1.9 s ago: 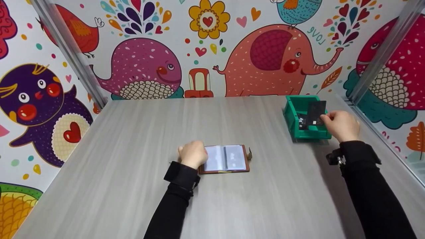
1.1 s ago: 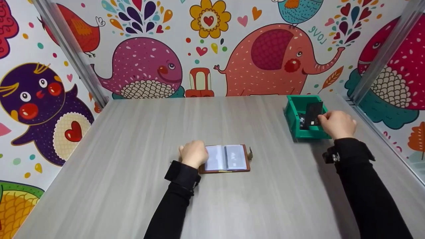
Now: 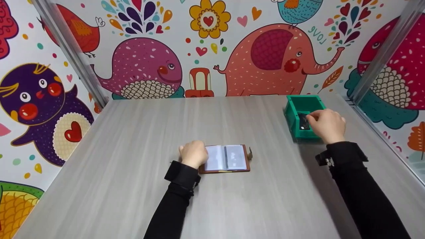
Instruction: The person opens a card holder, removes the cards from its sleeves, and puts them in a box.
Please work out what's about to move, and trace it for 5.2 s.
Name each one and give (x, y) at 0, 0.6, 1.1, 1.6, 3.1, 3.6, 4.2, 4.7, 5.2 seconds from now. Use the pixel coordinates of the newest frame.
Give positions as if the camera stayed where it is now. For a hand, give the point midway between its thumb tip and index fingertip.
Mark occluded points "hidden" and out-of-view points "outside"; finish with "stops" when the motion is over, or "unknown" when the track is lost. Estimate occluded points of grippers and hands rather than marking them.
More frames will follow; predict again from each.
right hand: (308, 119) (288, 123) (273, 129) (260, 138) (240, 152) (241, 153) (240, 155) (238, 156) (236, 157)

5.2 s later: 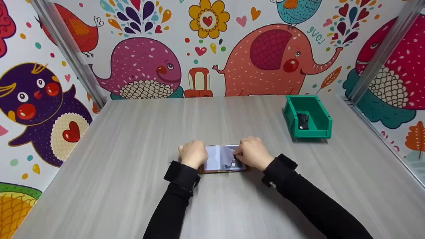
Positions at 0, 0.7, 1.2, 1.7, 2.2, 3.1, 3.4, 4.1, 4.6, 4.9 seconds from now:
left hand: (202, 157) (203, 157) (202, 158) (213, 154) (222, 157) (227, 166) (226, 165) (224, 166) stops

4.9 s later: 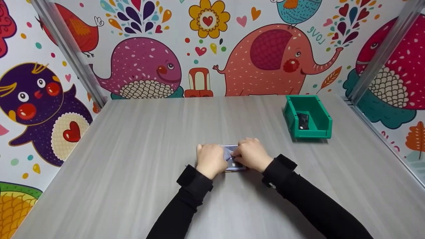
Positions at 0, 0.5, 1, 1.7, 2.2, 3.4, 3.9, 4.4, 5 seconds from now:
left hand: (222, 165) (219, 164) (215, 162) (207, 160) (204, 162) stops

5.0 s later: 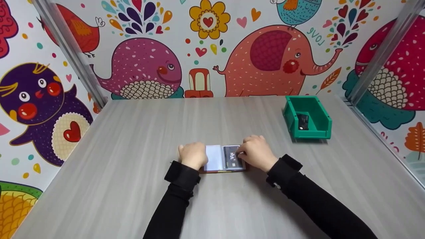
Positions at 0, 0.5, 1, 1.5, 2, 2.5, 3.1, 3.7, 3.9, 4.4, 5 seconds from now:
left hand: (203, 160) (203, 160) (203, 160) (203, 160) (204, 160) (213, 160) (220, 164) (222, 164) stops

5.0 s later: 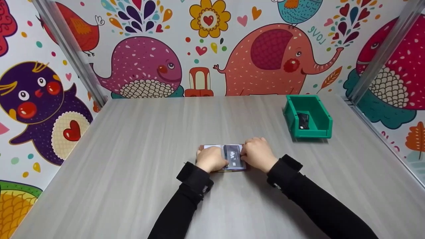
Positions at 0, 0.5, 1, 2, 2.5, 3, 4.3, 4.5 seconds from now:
black VIP card: (233, 156) (231, 156) (227, 156) (221, 154) (218, 149) (221, 144) (230, 140) (230, 141)
left hand: (224, 164) (223, 164) (218, 165) (213, 163) (209, 160) (211, 156) (218, 154) (220, 155)
right hand: (242, 160) (242, 160) (242, 161) (242, 161) (242, 160) (240, 155) (240, 151) (239, 151)

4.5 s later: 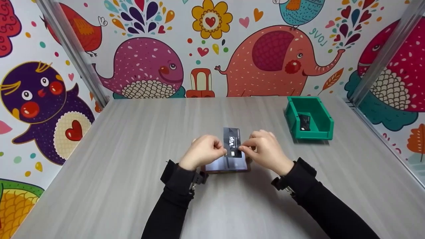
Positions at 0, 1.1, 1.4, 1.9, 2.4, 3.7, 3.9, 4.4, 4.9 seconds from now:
black VIP card: (232, 142) (232, 143) (233, 143) (234, 144) (243, 138) (286, 120) (291, 120) (302, 116) (312, 114)
left hand: (221, 156) (222, 157) (223, 157) (224, 157) (215, 152) (205, 158) stops
right hand: (241, 152) (241, 152) (242, 152) (243, 153) (253, 146) (295, 129) (299, 128) (311, 125) (322, 122)

